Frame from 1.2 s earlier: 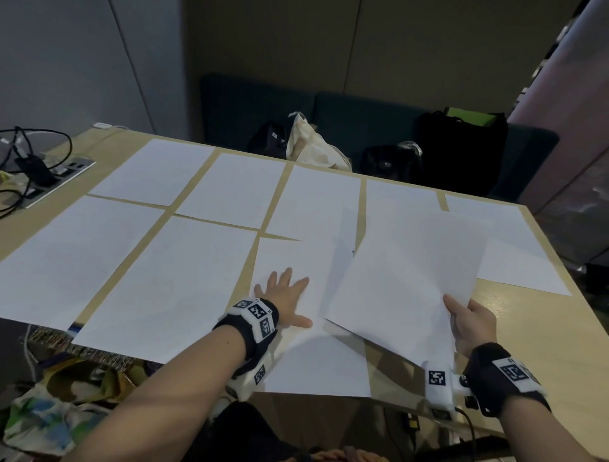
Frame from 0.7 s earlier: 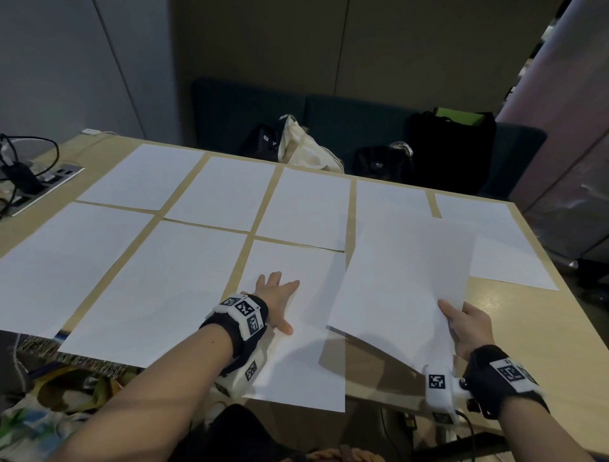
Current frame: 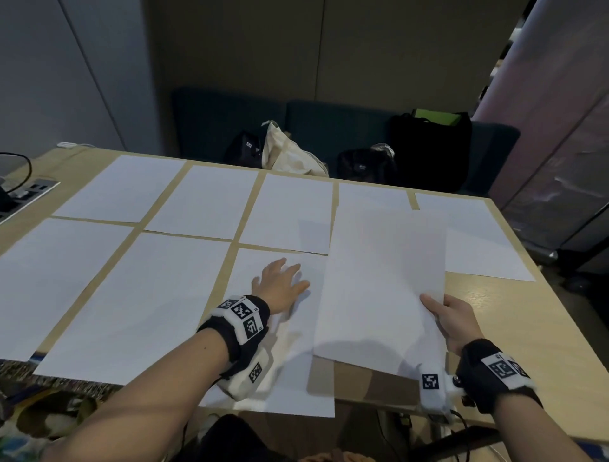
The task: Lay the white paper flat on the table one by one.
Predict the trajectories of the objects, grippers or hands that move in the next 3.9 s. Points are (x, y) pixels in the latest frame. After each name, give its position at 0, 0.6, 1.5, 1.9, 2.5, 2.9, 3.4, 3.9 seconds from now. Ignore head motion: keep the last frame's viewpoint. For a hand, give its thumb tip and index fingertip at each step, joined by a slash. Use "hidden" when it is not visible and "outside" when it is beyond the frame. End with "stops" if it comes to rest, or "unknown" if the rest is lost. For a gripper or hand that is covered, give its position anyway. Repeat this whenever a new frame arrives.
white paper sheet: (383, 288) (395, 297) (489, 339) (496, 341) (522, 356) stops
left hand: (308, 281)/(297, 262) (345, 284)/(347, 275) (350, 321)/(360, 306) (390, 356)/(399, 311) (394, 378)/(404, 324) (394, 378)/(404, 324) (391, 376)/(402, 323) (393, 369)/(400, 319)
right hand: (422, 297)/(420, 295) (438, 298)/(449, 292) (538, 351)/(541, 361) (463, 326)/(478, 306) (489, 351)/(502, 325) (486, 353)/(499, 326) stops

